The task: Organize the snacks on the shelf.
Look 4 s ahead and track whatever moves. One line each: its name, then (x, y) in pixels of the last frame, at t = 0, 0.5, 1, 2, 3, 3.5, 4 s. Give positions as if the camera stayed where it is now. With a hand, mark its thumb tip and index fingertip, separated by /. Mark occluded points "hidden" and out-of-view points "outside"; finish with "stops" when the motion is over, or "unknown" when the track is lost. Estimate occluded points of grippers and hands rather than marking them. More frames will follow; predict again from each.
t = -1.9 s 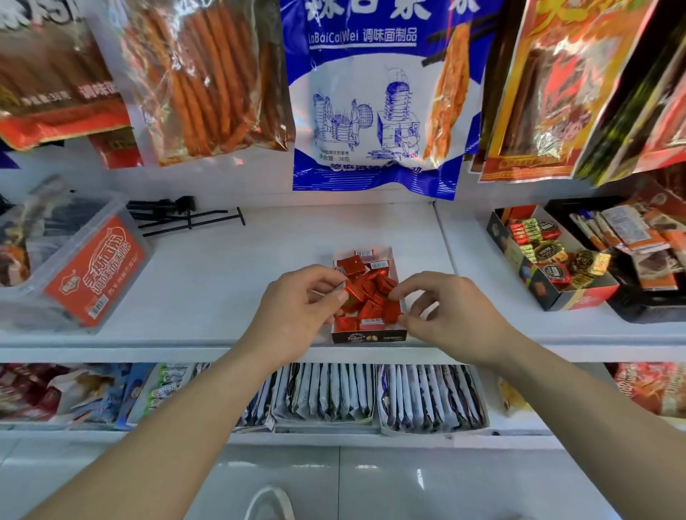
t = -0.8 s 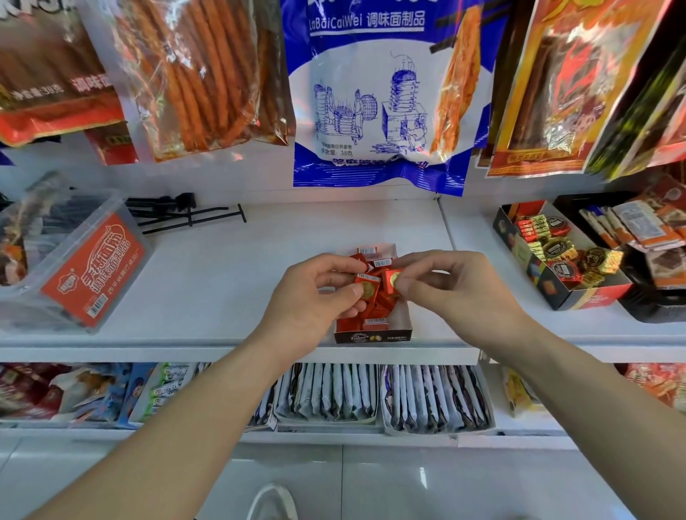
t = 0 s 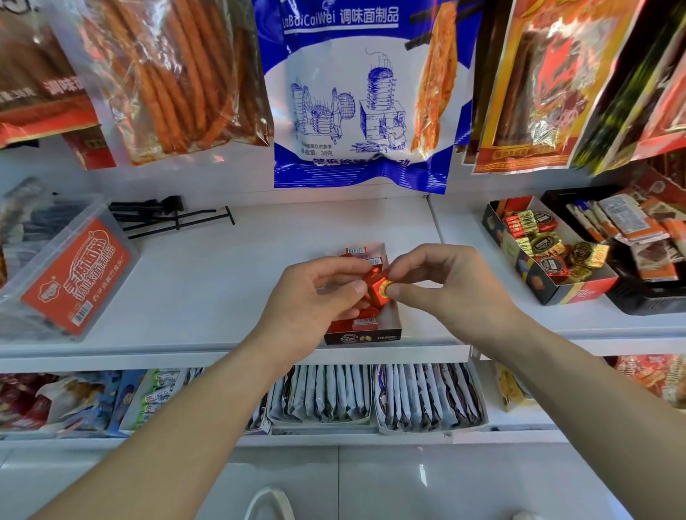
red square candy: (382, 289) (399, 279) (396, 298) (395, 286) (405, 284) (402, 285) (383, 315)
left hand: (361, 288)/(372, 265) (364, 286)/(368, 279) (376, 331)/(368, 319) (385, 323)/(380, 296) (383, 310)/(374, 311) (379, 323)/(372, 312) (338, 284)/(347, 276)
right hand: (387, 292)/(391, 281) (400, 286)/(402, 260) (396, 303)/(395, 276) (395, 293)/(396, 271) (404, 290)/(404, 272) (401, 293)/(403, 272) (385, 317)/(366, 304)

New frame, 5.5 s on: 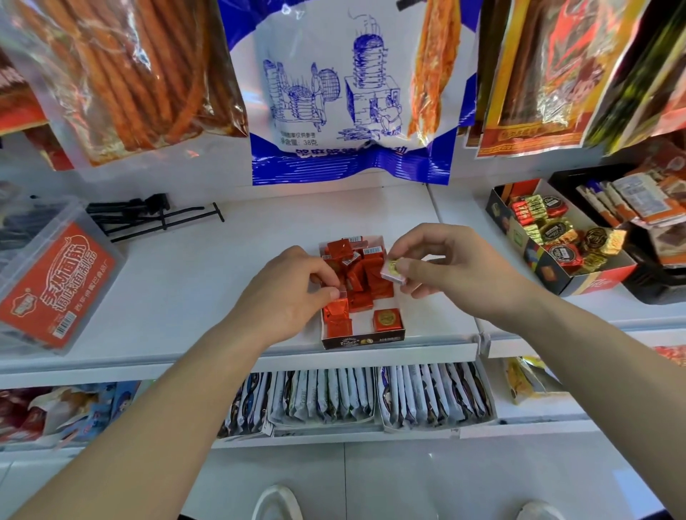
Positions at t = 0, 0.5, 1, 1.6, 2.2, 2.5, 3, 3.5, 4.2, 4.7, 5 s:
pink square candy: (337, 292) (361, 279) (376, 277) (373, 271) hidden hidden hidden hidden hidden hidden hidden
pink square candy: (393, 270) (390, 274) (394, 265) (384, 267) (370, 278) (369, 308) (361, 316) (358, 311) (363, 304) (360, 318) (354, 323)
red square candy: (339, 327) (339, 327) (339, 327) (339, 327) (339, 327) (339, 327) (339, 327) (339, 327) (342, 328) (316, 300) (315, 296)
left hand: (341, 288)/(343, 284) (364, 298)/(364, 265) (380, 298)/(383, 251) (394, 295)/(386, 244) (365, 281)/(361, 265) (364, 308)/(371, 284) (361, 308)/(375, 292) (359, 305)/(366, 294) (345, 323)/(347, 318) (312, 290)/(325, 278) (306, 287)/(317, 279)
right hand: (399, 262)/(391, 258) (396, 268)/(379, 262) (403, 266)/(395, 252) (387, 254)/(398, 282) (370, 265)/(373, 262) (390, 260)/(387, 275) (388, 275)/(384, 282) (351, 311)/(355, 307) (359, 309)/(362, 289) (355, 324)/(352, 304) (346, 326)/(349, 309)

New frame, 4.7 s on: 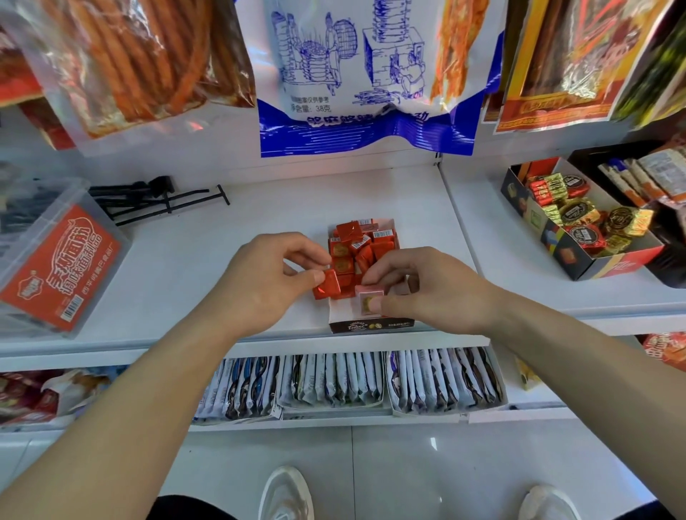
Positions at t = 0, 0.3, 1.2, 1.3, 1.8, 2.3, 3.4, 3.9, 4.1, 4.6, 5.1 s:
red square candy: (326, 283) (324, 280) (364, 258) (365, 259) (355, 245) (367, 251) hidden hidden hidden hidden hidden
red square candy: hidden hidden (398, 249) (413, 246) (418, 248) (410, 240) (342, 273) (347, 291) (340, 281) (343, 282) (338, 300)
left hand: (322, 273)/(335, 260) (315, 270)/(327, 261) (362, 252)/(367, 239) (365, 240)/(359, 237) (360, 256)/(368, 236) (366, 265)/(369, 224) (338, 279)/(343, 254) (346, 291)/(354, 270) (336, 283)/(345, 260) (342, 280)/(346, 254) (340, 292)/(357, 277)
right hand: (367, 307)/(363, 287) (357, 310)/(360, 292) (405, 248)/(404, 238) (417, 246)/(415, 228) (419, 247)/(409, 245) (412, 238)/(395, 227) (399, 232)/(398, 258) (376, 262)/(374, 276) (370, 271)/(358, 266) (365, 273)/(359, 275) (363, 302)/(367, 301)

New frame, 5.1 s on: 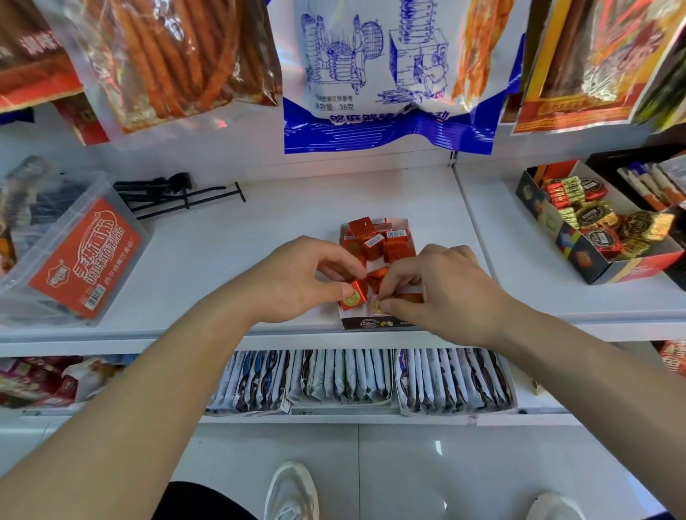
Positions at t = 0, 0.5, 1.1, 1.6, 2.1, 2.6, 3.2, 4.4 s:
red square candy: (352, 296) (354, 303) (361, 314) stops
red square candy: hidden hidden hidden hidden (350, 247) (339, 250) (326, 253) (410, 247)
red square candy: hidden hidden hidden hidden (382, 283) (375, 282) (380, 285) (425, 241)
left hand: (353, 288)/(370, 274) (354, 300)/(375, 273) (359, 299)/(371, 291) (366, 284)/(369, 269) (352, 249)/(341, 243) (337, 246)/(331, 236) (325, 248)/(321, 238) (407, 245)/(416, 227)
right hand: (376, 299)/(380, 298) (379, 296)/(380, 288) (390, 287)/(373, 289) (392, 264)/(380, 256) (377, 281)/(368, 267) (382, 280)/(364, 274) (374, 284)/(359, 269) (427, 252)/(434, 231)

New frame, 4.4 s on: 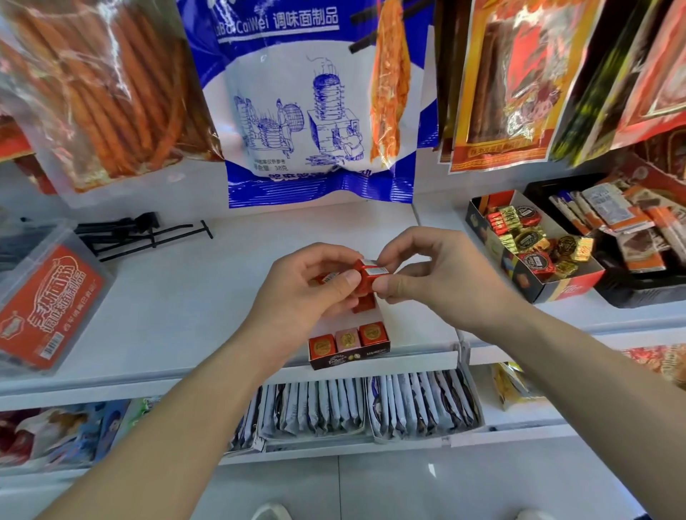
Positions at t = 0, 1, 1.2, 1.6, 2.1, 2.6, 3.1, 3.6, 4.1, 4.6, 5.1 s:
red square candy: (374, 274) (311, 320) (317, 320) stops
red square candy: hidden hidden hidden hidden (317, 269) (289, 278) (310, 284) (338, 279) (348, 280) (342, 281) (339, 278)
red square candy: hidden hidden hidden hidden (350, 271) (352, 276) (352, 275) (378, 281) (370, 287) (364, 277) (350, 269)
left hand: (357, 280)/(363, 263) (295, 312)/(295, 305) (299, 319)/(300, 306) (301, 321)/(302, 307) (327, 272)/(323, 252) (282, 269)/(291, 264) (308, 287)/(310, 265) (340, 289)/(341, 259) (344, 285)/(346, 262) (339, 281)/(341, 266) (323, 272)/(337, 258)
right hand: (376, 285)/(382, 266) (305, 315)/(305, 305) (309, 317)/(306, 306) (311, 316)/(305, 318) (366, 266)/(359, 261) (342, 272)/(343, 257) (355, 270)/(353, 266) (381, 274)/(380, 257) (374, 297)/(378, 277) (365, 278)/(371, 274) (354, 274)/(354, 257)

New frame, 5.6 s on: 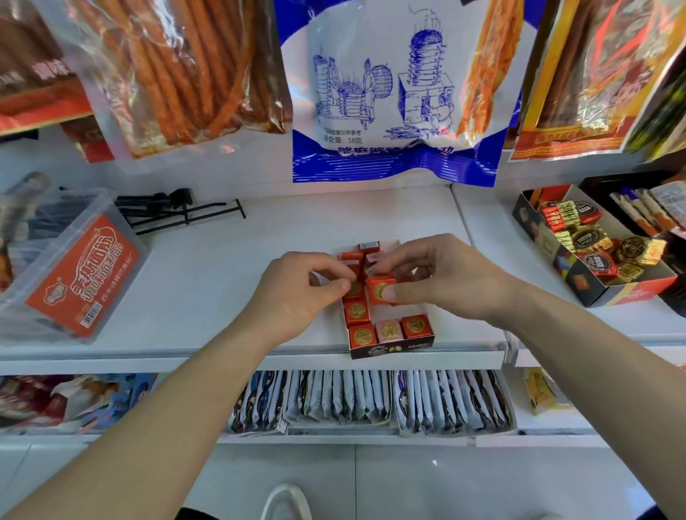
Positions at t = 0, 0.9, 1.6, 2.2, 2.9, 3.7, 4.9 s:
red square candy: (382, 289) (379, 309) stops
red square candy: hidden hidden (371, 263) (408, 279) (409, 263) (414, 256) hidden
red square candy: hidden hidden (401, 277) (445, 257) (434, 271) (416, 265) (442, 264)
left hand: (351, 281)/(361, 277) (357, 302)/(363, 298) (380, 263)/(372, 257) (404, 271)/(403, 262) (404, 273)/(405, 250) (415, 272)/(409, 237) (415, 291)/(405, 274)
right hand: (382, 295)/(375, 275) (376, 304)/(365, 302) (409, 272)/(406, 261) (453, 254)/(447, 243) (439, 275)/(438, 266) (420, 268)/(427, 249) (444, 263)/(433, 248)

